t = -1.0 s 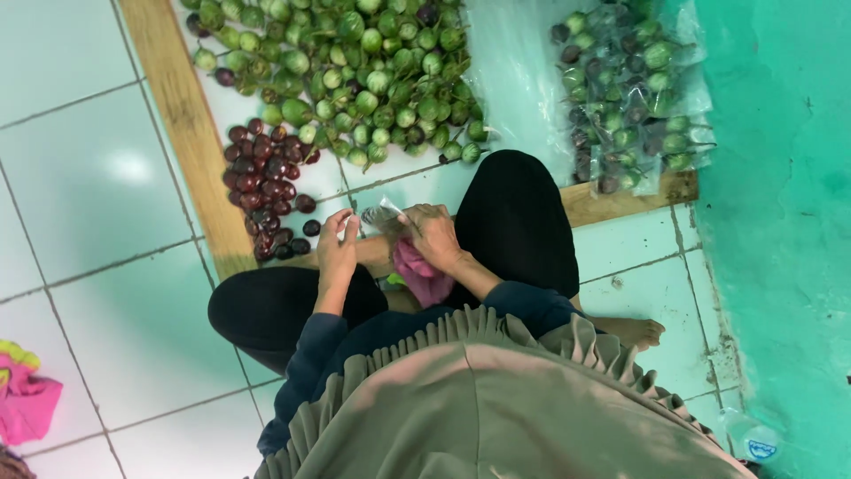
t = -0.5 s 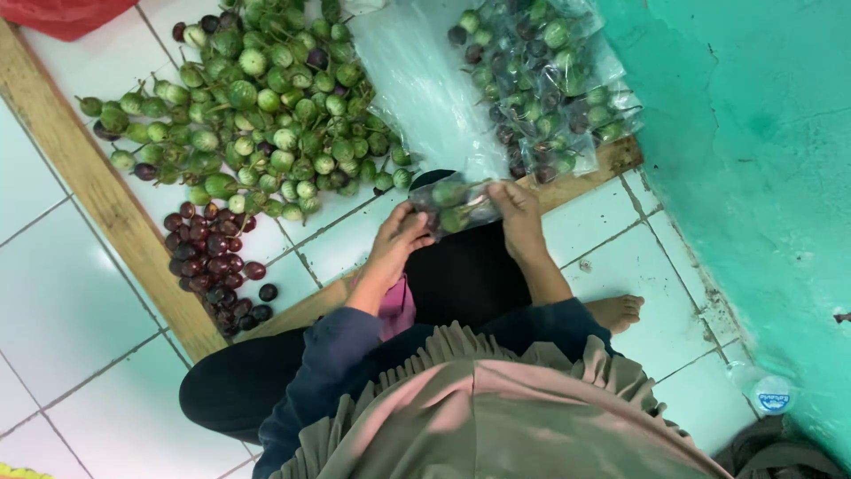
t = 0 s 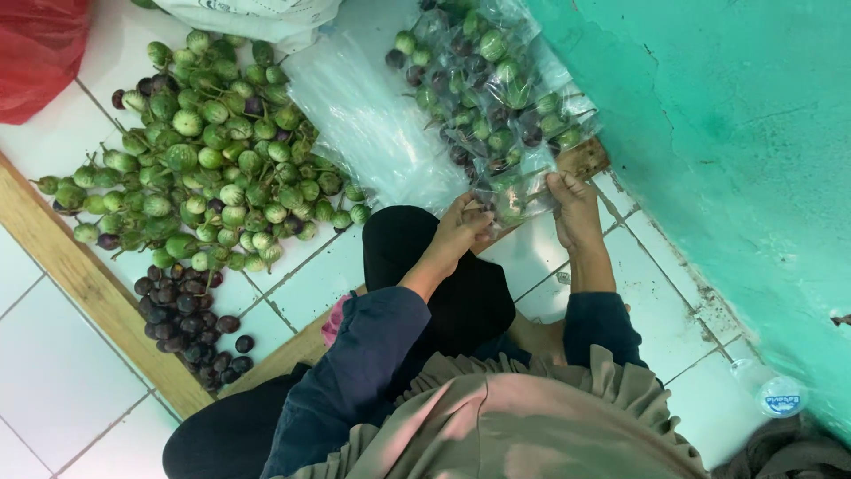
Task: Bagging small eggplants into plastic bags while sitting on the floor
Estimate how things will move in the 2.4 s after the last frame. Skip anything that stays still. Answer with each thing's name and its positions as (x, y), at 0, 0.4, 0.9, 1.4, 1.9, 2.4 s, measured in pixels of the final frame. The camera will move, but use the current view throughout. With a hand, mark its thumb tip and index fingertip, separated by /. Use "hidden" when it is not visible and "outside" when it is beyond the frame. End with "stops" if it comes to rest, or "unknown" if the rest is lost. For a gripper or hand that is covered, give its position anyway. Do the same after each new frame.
small clear plastic bag of eggplants: (516, 197) (512, 170) (513, 160) (499, 158) (502, 172) (502, 172)
left hand: (492, 214)/(475, 193) (504, 187)/(471, 160) (511, 180)/(480, 151) (497, 192)/(475, 165) (365, 211)/(363, 190) (260, 334)/(256, 321)
right hand: (553, 174)/(544, 179) (542, 130)/(535, 135) (541, 107)/(555, 94) (525, 124)/(528, 112) (394, 207)/(389, 197) (306, 352)/(303, 336)

